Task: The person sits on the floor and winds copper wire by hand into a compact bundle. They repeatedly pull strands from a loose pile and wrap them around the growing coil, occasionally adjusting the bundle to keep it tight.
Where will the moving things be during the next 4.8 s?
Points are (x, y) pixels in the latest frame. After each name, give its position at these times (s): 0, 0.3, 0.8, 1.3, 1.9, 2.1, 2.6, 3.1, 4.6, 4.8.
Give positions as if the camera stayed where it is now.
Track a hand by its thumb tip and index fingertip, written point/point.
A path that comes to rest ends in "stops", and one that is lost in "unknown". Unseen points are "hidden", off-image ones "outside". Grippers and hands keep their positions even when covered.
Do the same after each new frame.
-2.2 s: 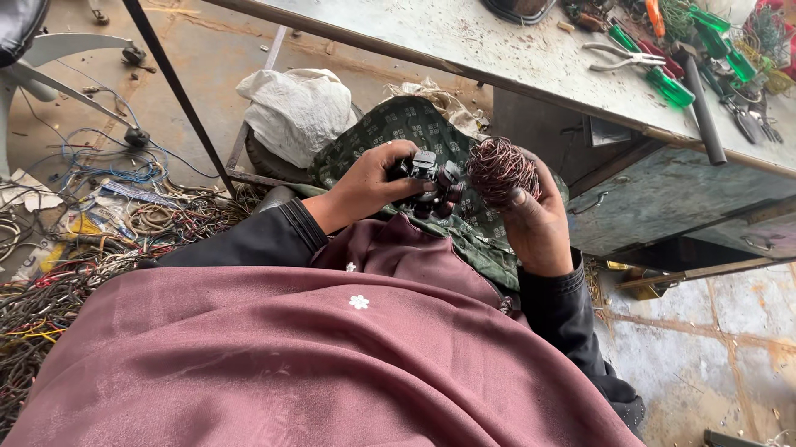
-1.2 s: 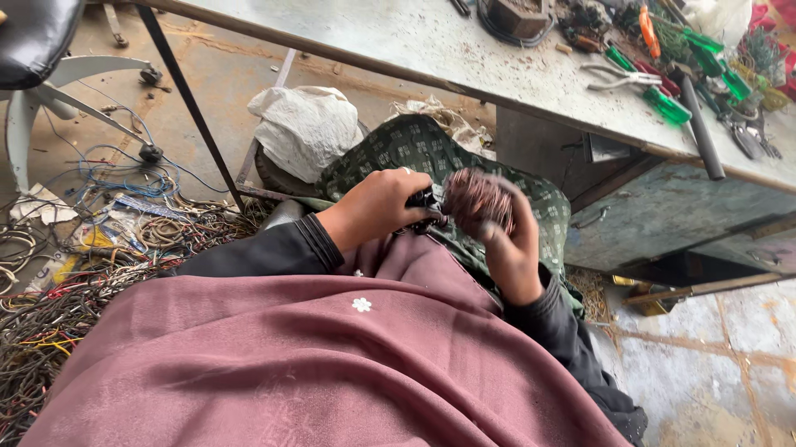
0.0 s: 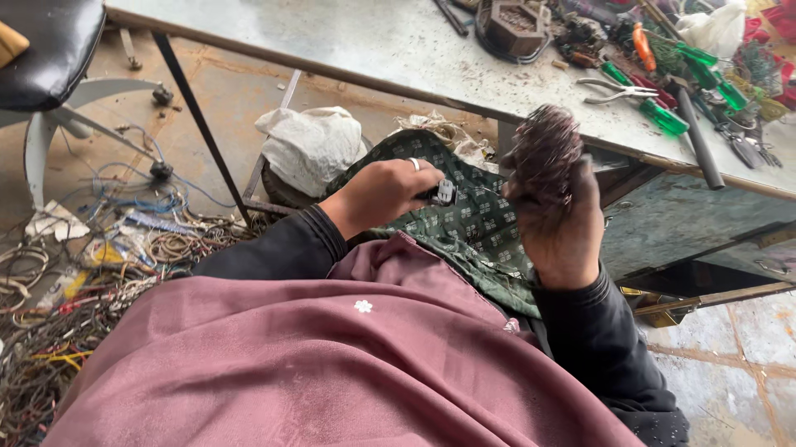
black motor stator: (438, 192) (440, 189) (407, 183) (388, 164) (356, 139) (335, 118) (358, 106) (457, 255) (499, 215) (485, 204)
copper wire bundle: (546, 155) (583, 151) (568, 165) (701, 158) (654, 158) (562, 230) (497, 234) (622, 155) (597, 157) (573, 183)
left hand: (429, 207)/(442, 184) (429, 209)/(441, 177) (405, 197)/(409, 172) (385, 178)/(389, 149) (360, 147)/(350, 122) (344, 122)/(325, 97) (367, 116)/(351, 83) (440, 265)/(461, 238) (500, 225)/(509, 189) (492, 213)/(498, 184)
right hand: (598, 157)/(549, 135) (620, 165)/(582, 137) (581, 158)/(577, 147) (665, 155)/(749, 148) (651, 184)/(680, 128) (564, 266)/(559, 189) (499, 256)/(499, 210) (630, 164)/(619, 146) (619, 176)/(624, 139) (610, 196)/(592, 153)

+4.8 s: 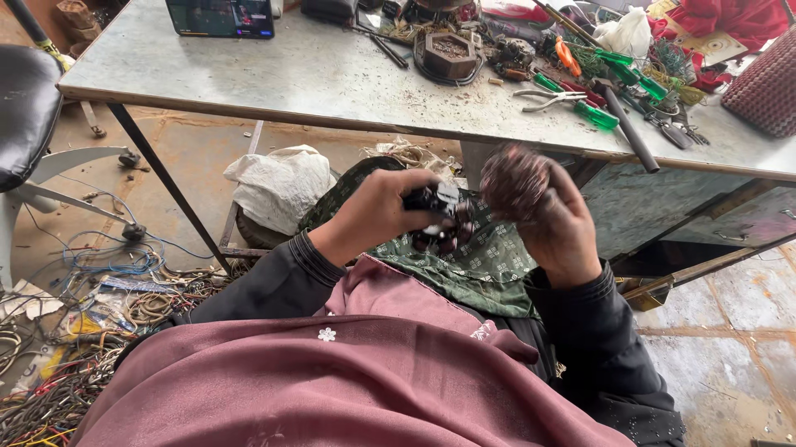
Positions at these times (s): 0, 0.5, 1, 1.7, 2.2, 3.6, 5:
black motor stator: (439, 216) (409, 197) (422, 211) (433, 233) (398, 196) (355, 191) (356, 197)
copper wire bundle: (515, 184) (461, 204) (506, 193) (514, 192) (545, 183) (465, 248) (455, 250)
left hand: (447, 224)/(448, 195) (426, 198)/(418, 175) (439, 206)/(431, 183) (441, 249)/(443, 218) (407, 204)/(410, 173) (378, 166)/(349, 167) (370, 157)/(356, 176)
right hand: (548, 191)/(527, 155) (480, 216)/(468, 180) (487, 204)/(502, 168) (531, 183)/(498, 175) (547, 171)/(531, 161) (487, 221)/(445, 225) (454, 241)/(461, 217)

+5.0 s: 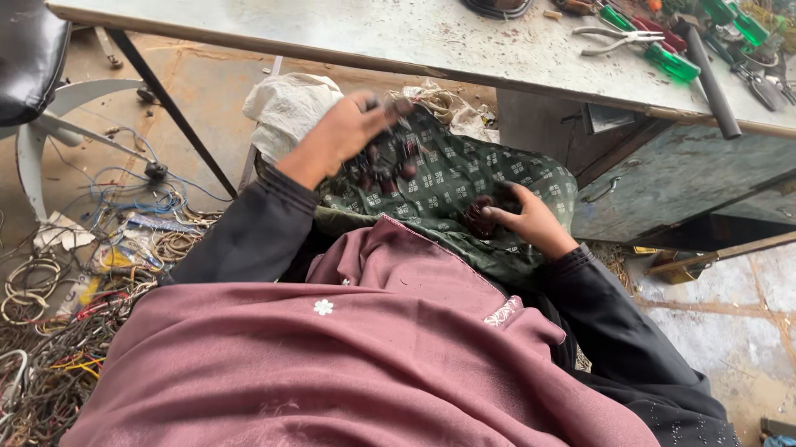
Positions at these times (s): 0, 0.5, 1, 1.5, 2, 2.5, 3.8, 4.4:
black motor stator: (383, 153) (412, 214) (402, 183) (432, 195) (439, 204) (418, 209) (396, 210) (372, 170)
left hand: (401, 107)/(384, 128) (456, 189)/(415, 181) (420, 130)/(401, 146) (406, 127)/(432, 168) (395, 114)/(448, 173) (369, 126)/(421, 182) (406, 219)/(390, 192) (395, 179)/(365, 163)
right hand: (487, 205)/(497, 179) (465, 216)/(462, 210) (497, 192)/(495, 181) (472, 239)/(523, 172) (460, 244)/(474, 181) (447, 254)/(466, 179) (452, 230)/(447, 209) (454, 225)/(449, 204)

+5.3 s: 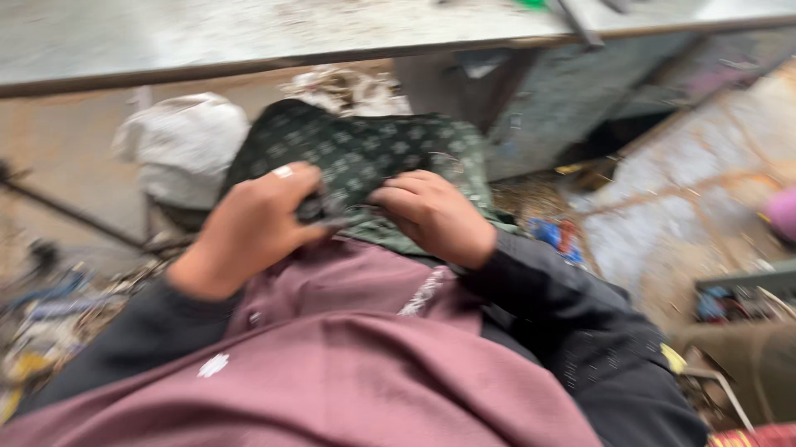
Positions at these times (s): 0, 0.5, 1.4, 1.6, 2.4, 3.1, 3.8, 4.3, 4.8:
black motor stator: (317, 209) (281, 219) (282, 160) (295, 175) (293, 193) (278, 189) (260, 201) stops
copper wire bundle: (377, 211) (377, 211) (377, 211) (377, 211) (377, 211) (376, 199) (368, 207) (291, 118) (348, 216)
left hand: (331, 223)/(303, 191) (313, 205)/(286, 185) (315, 181)/(279, 143) (326, 189)/(296, 154) (321, 174)/(293, 152) (287, 161)/(283, 160) (380, 241)/(378, 163) (292, 158)/(293, 111) (350, 243)/(366, 184)
right hand: (392, 220)/(373, 203) (414, 182)/(406, 171) (425, 193)/(419, 181) (430, 185)/(423, 168) (395, 211)/(380, 197) (395, 203)/(377, 179) (401, 204)/(393, 164) (394, 207)/(378, 181) (414, 194)/(409, 175)

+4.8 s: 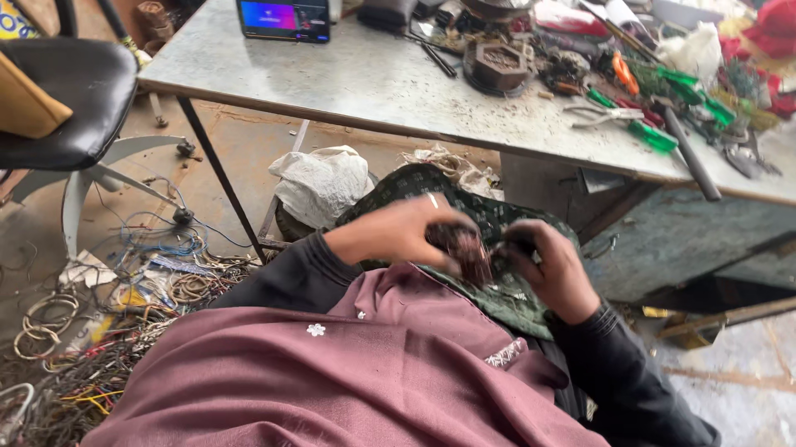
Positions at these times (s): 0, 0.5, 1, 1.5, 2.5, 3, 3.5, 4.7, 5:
black motor stator: (404, 220) (404, 220) (404, 220) (404, 220) (404, 220) (413, 229) (420, 236) (446, 223) (452, 227)
copper wire bundle: (461, 250) (485, 223) (469, 240) (467, 235) (455, 236) (454, 240) (472, 240) (518, 213) (509, 218)
left hand: (451, 275)/(474, 232) (475, 253)/(477, 209) (456, 268)/(459, 215) (457, 269)/(457, 223) (450, 265)/(452, 219) (448, 265)/(461, 216) (433, 271)/(433, 199) (457, 230)/(450, 220) (459, 244)/(444, 219)
right hand: (509, 252)/(509, 235) (506, 241)/(487, 208) (463, 275)/(479, 215) (461, 280)/(481, 203) (471, 252)/(466, 220) (483, 243)/(472, 225) (493, 233)/(465, 220) (499, 231)/(539, 202) (493, 231)/(519, 205)

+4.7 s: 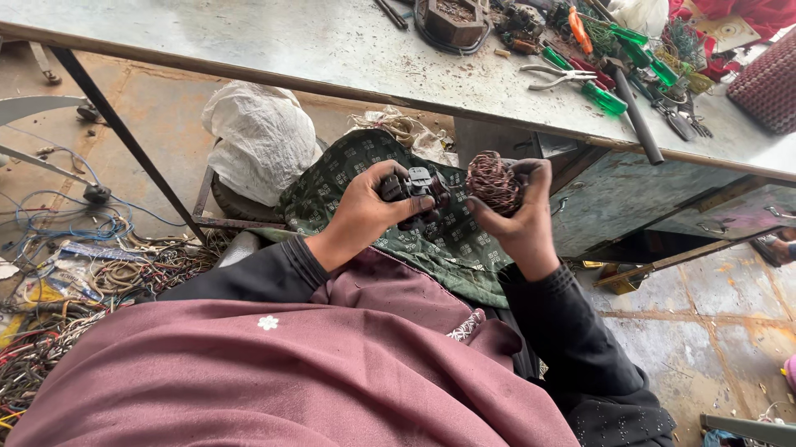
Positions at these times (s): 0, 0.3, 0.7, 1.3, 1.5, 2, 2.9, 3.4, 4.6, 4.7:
black motor stator: (415, 195) (417, 201) (420, 221) (460, 193) (445, 180) (476, 202) (475, 200) (430, 164) (427, 188) (418, 187)
copper wire bundle: (494, 183) (478, 189) (492, 174) (570, 157) (547, 159) (502, 200) (562, 196) (529, 230) (515, 176) (556, 170)
left hand: (427, 201)/(420, 190) (429, 216)/(413, 189) (437, 240)/(426, 215) (480, 214)/(469, 186) (461, 201)/(458, 176) (471, 203)/(485, 198) (489, 217)/(480, 189) (438, 156)/(430, 139) (445, 194)/(423, 174) (441, 188)/(418, 171)
right hand: (471, 200)/(513, 169) (465, 200)/(492, 172) (463, 195)/(517, 155) (521, 198)/(628, 133) (566, 189)/(583, 146) (500, 207)/(495, 173) (574, 190)/(570, 154) (515, 251)/(527, 189) (495, 192)/(530, 150) (525, 188)/(549, 146)

